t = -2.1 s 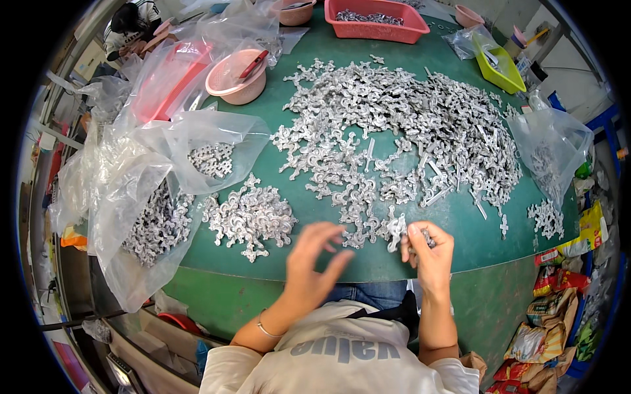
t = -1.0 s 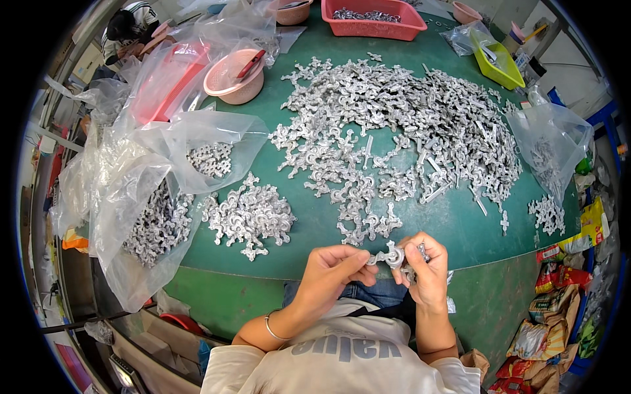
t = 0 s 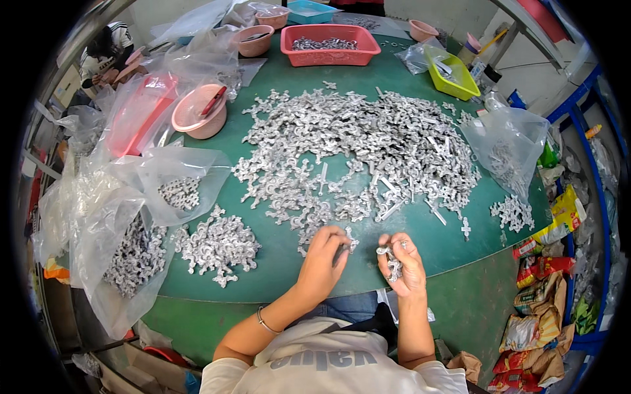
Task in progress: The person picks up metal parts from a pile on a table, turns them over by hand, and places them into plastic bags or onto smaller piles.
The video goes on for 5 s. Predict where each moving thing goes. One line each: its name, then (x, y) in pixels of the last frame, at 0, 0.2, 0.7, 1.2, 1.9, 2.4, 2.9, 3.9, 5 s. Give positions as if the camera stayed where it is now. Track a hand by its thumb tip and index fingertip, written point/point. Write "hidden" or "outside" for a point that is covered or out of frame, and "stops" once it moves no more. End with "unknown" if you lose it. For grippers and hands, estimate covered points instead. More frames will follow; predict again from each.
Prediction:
handful of gray metal parts: (393, 263) (386, 264) (393, 276) (393, 274) (386, 279) (379, 286) (377, 286) (383, 262) (387, 276)
gray cross-shaped metal part: (345, 242) (341, 243) (363, 271) (363, 272) (363, 277) (362, 276) (361, 275) hidden hidden
gray cross-shaped metal part: (348, 240) (348, 240) (348, 240) (348, 240) (348, 240) (348, 240) (348, 240) (348, 240) (362, 279)
left hand: (344, 254)/(347, 242) (336, 252)/(334, 239) (347, 280)/(348, 262) (346, 283)/(351, 270) (340, 277)/(348, 282) (337, 278)/(349, 281) (336, 275)/(350, 277) (326, 263)/(333, 239) (368, 290)/(365, 236)
right hand: (397, 243)/(393, 236) (382, 253)/(380, 244) (370, 272)/(374, 264) (379, 266)/(375, 266) (378, 264)/(371, 269) (380, 261)/(371, 268) (382, 259)/(371, 267) (396, 242)/(387, 236) (369, 275)/(369, 264)

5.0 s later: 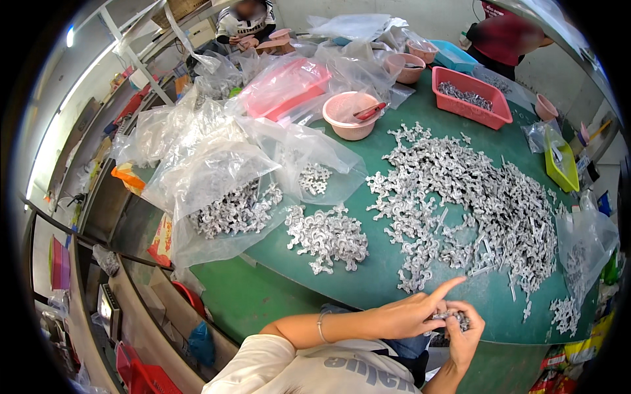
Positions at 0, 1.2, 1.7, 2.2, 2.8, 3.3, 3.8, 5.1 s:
handful of gray metal parts: (460, 321) (468, 319) (466, 317) (452, 308) (457, 313) stops
gray cross-shaped metal part: (443, 315) (444, 307) (444, 306) (444, 301) (442, 301) (441, 305) (440, 307) hidden
left hand: (445, 325)/(464, 280) (424, 309)/(436, 299) (423, 303)/(425, 308) (431, 306)/(434, 309) (421, 303)/(427, 305) (420, 304)/(429, 292) (420, 309)/(429, 295) (410, 282)/(417, 265)
right hand: (449, 315)/(451, 306) (457, 309)/(456, 304) (457, 307)/(456, 310) (458, 295)/(457, 292) (457, 300)/(449, 291) (456, 305)/(448, 300) (454, 309)/(448, 302) (472, 296)/(470, 294)

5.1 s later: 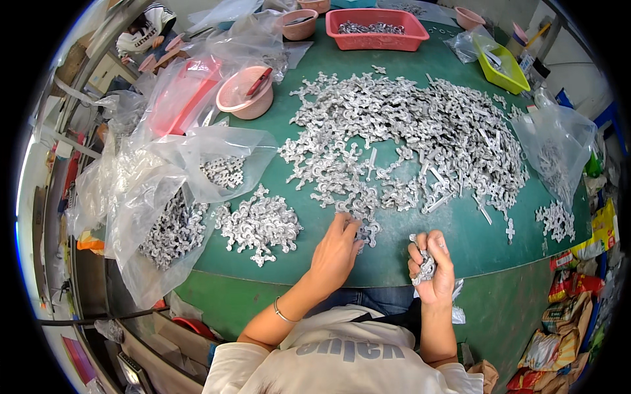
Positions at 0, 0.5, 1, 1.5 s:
handful of gray metal parts: (425, 266) (411, 258) (417, 265) (421, 267)
gray cross-shaped metal part: (352, 226) (370, 239) (395, 260) (393, 260)
left hand: (360, 242)/(360, 222) (370, 246)/(368, 231) (374, 266)/(381, 256) (368, 270)/(372, 251)
right hand: (435, 238)/(432, 237) (391, 258)/(395, 236) (405, 256)/(404, 247) (405, 264)/(402, 252)

